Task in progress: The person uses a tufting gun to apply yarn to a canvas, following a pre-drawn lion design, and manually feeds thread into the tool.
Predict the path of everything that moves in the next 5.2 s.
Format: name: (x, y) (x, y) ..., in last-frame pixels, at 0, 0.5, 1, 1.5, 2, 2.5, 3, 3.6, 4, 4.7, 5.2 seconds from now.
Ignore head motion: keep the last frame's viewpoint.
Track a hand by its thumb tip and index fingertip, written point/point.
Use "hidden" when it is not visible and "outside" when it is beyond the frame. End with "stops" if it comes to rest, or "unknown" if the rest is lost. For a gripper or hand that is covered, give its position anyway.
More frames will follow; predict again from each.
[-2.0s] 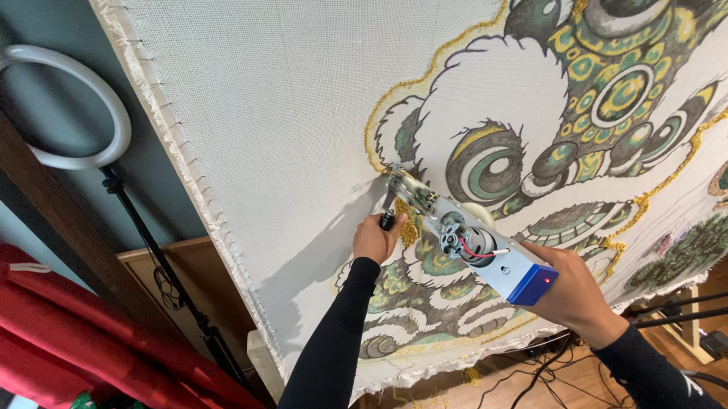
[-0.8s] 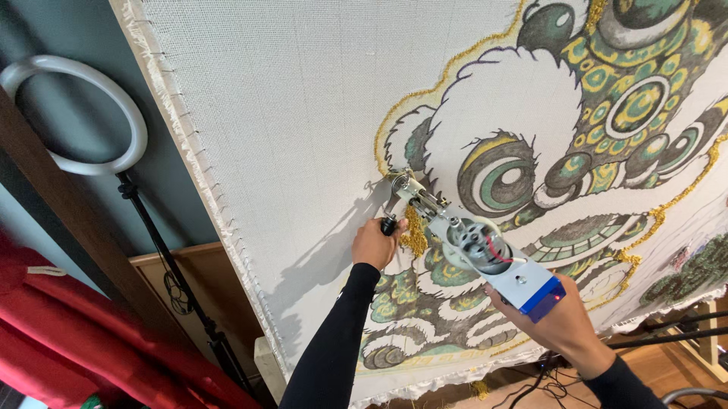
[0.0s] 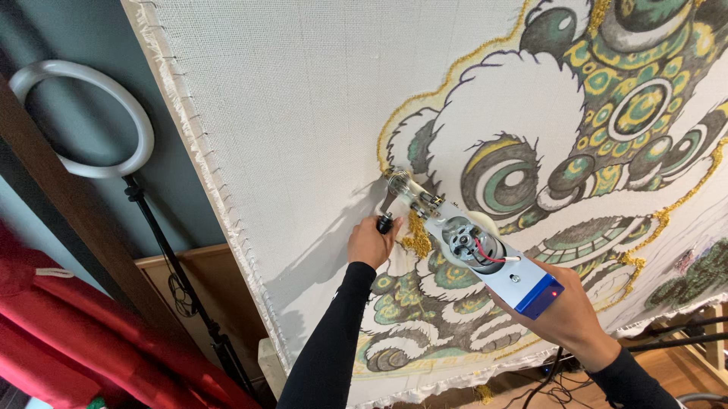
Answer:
blue and silver tufting gun: (478, 248) (479, 244) (482, 237) (478, 238) (482, 234) (467, 226) (484, 225) (492, 223) (493, 217) (503, 205) (514, 197)
left hand: (401, 220)/(387, 232) (396, 217)/(378, 226) (395, 211)/(378, 219) (390, 206)/(372, 215) (388, 201)/(371, 211) (388, 195)/(370, 202) (386, 191)/(368, 199) (386, 181)/(367, 190) (385, 177)/(366, 187) (386, 168)/(366, 171) (390, 161)/(368, 169)
right hand: (498, 299)/(502, 269) (478, 290)/(485, 269) (478, 282)/(484, 260) (470, 280)/(479, 263) (468, 277)/(477, 271) (465, 278)/(475, 264) (471, 266)/(480, 270) (470, 256)/(476, 263) (468, 256)/(471, 258) (482, 242)/(474, 257) (491, 232)/(481, 250)

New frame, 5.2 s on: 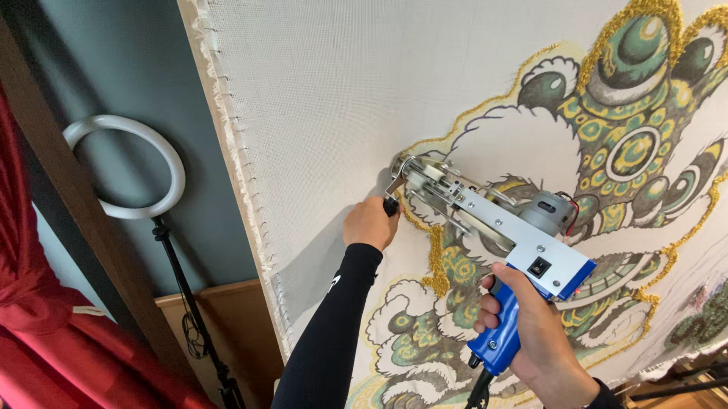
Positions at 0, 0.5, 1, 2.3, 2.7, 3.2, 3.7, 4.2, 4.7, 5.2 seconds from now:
blue and silver tufting gun: (515, 237) (524, 228) (531, 225) (577, 237) (619, 286) (597, 344) (597, 354) (586, 341) (557, 315) (526, 290)
left hand: (402, 207)/(382, 214) (405, 199)/(387, 204) (406, 197)/(392, 198) (460, 210)/(446, 217) (499, 246)/(499, 249) (489, 304)/(493, 310) (489, 316)/(494, 320) (487, 310)/(486, 317) (473, 283)/(470, 294) (454, 269)/(446, 278)
right hand: (497, 268)/(490, 286) (508, 258)/(496, 278) (519, 252)/(503, 271) (564, 287)/(530, 279) (620, 359)/(576, 330) outside/(573, 376) outside/(580, 381) (594, 395)/(571, 369) (561, 365)/(560, 346) (567, 337)/(566, 292)

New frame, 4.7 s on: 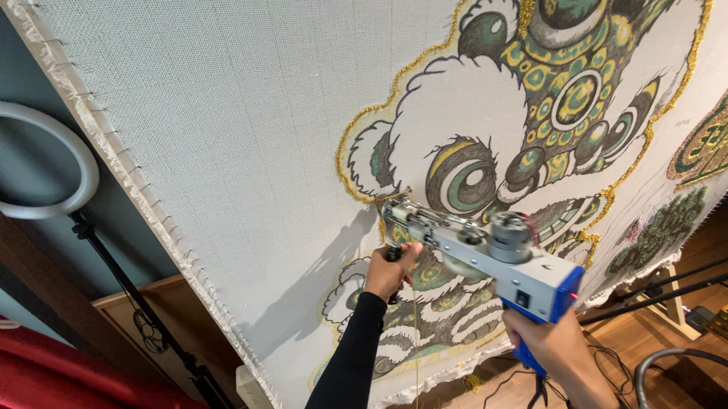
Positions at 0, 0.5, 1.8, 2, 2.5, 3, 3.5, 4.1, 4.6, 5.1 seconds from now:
blue and silver tufting gun: (500, 267) (470, 247) (456, 245) (459, 248) (456, 252) (448, 248) (444, 241) (449, 236) (438, 235) (441, 233)
left hand: (420, 245)/(418, 256) (400, 232)/(395, 242) (380, 229)/(365, 239) (377, 227)/(363, 240) (385, 225)/(378, 232) (375, 223)/(367, 230) (368, 222)/(350, 233) (360, 220)/(340, 231) (360, 216)/(348, 229) (352, 215)/(333, 229)
right hand: (504, 315)/(503, 297) (507, 290)/(506, 245) (481, 297)/(472, 269) (471, 295)/(473, 273) (506, 279)/(489, 229) (490, 285)/(484, 232) (488, 290)/(481, 250) (467, 287)/(462, 262) (465, 287)/(469, 274) (453, 284)/(450, 266)

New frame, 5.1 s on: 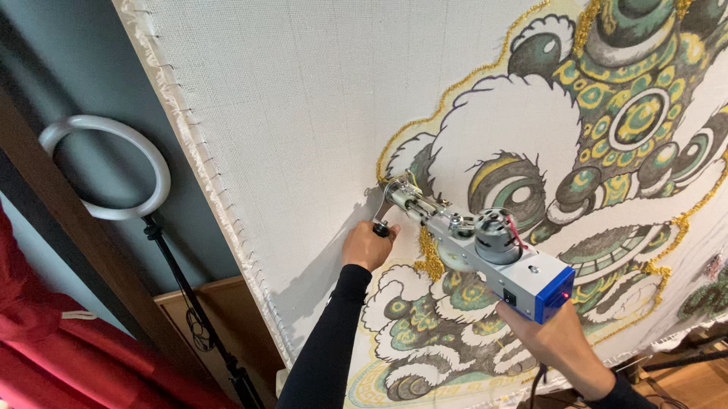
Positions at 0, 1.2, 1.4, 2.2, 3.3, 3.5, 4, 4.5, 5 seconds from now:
blue and silver tufting gun: (488, 252) (475, 235) (478, 233) (489, 229) (504, 214) (508, 213) (515, 210) (522, 206) (529, 199)
left hand: (398, 228)/(379, 241) (399, 214)/(384, 231) (402, 212)/(388, 228) (395, 205)/(372, 216) (388, 190)/(374, 199) (390, 188)/(373, 197) (391, 185)/(372, 191) (394, 179)/(378, 185) (397, 171)/(381, 174)
right hand: (499, 305)/(498, 286) (501, 294)/(510, 275) (507, 287)/(517, 266) (493, 287)/(494, 275) (484, 278)/(477, 269) (486, 277)/(474, 265) (492, 277)/(478, 265) (496, 270)/(485, 260) (505, 259)/(496, 253)

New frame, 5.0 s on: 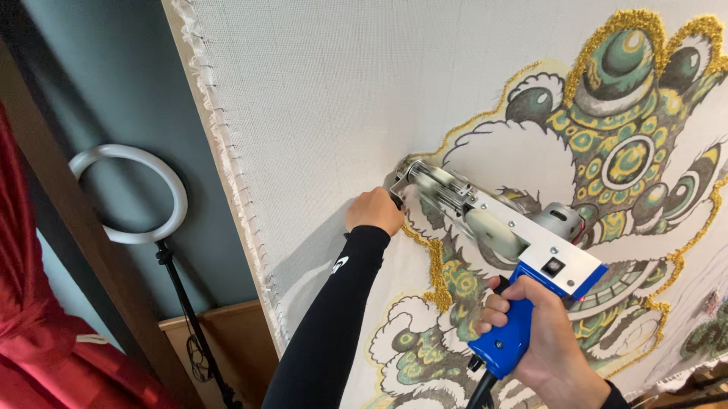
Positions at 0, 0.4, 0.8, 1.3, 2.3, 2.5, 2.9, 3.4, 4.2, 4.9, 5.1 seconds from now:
blue and silver tufting gun: (523, 235) (527, 234) (531, 234) (537, 237) (555, 223) (558, 218) (562, 213) (573, 214) (670, 302) (559, 390) (598, 401)
left hand: (401, 208)/(386, 211) (404, 207)/(386, 207) (404, 206)/(393, 205) (405, 203)/(398, 201) (429, 196)/(417, 196) (437, 188)/(415, 194) (443, 181)/(418, 186) (451, 183)/(429, 191) (532, 269)/(534, 269) (447, 366)/(438, 360) (477, 359)/(472, 355)
right hand: (504, 290)/(496, 284) (508, 289)/(498, 282) (514, 287)/(502, 277) (519, 284)/(509, 280) (531, 279)/(523, 272) (536, 277)/(524, 270) (537, 272)/(529, 266) (550, 273)/(531, 260) (683, 386)/(637, 349) outside/(569, 408) outside

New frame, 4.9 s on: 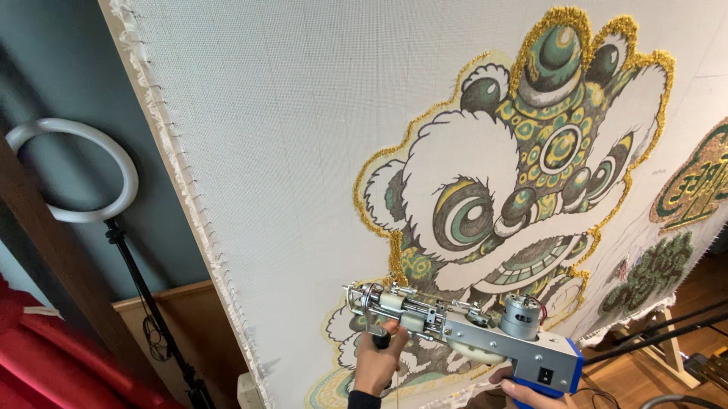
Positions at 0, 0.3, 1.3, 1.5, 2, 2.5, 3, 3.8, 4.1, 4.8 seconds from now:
blue and silver tufting gun: (500, 345) (532, 352) (543, 314) (558, 305) (431, 321) (481, 379) (471, 381) (532, 302) (533, 304) (514, 296)
yellow yarn strand: (398, 392) (398, 392) (398, 392) (459, 363) (641, 361) hidden hidden hidden (435, 374) (435, 374)
left hand: (404, 331)/(396, 327) (431, 323)/(427, 320) (444, 293)/(440, 293) (451, 287)/(449, 286) (379, 302)/(382, 302) (413, 330)/(415, 324) (400, 328)/(401, 322) (441, 302)/(442, 304) (444, 291)/(443, 295) (437, 277)/(436, 282)
right hand: (508, 388)/(510, 361) (536, 393)/(537, 372) (553, 351)/(532, 324) (453, 351)/(448, 320) outside (668, 212)/(655, 223) (545, 269)/(540, 262) (560, 332)/(537, 340) (550, 337)/(544, 342) (523, 324)/(514, 323)

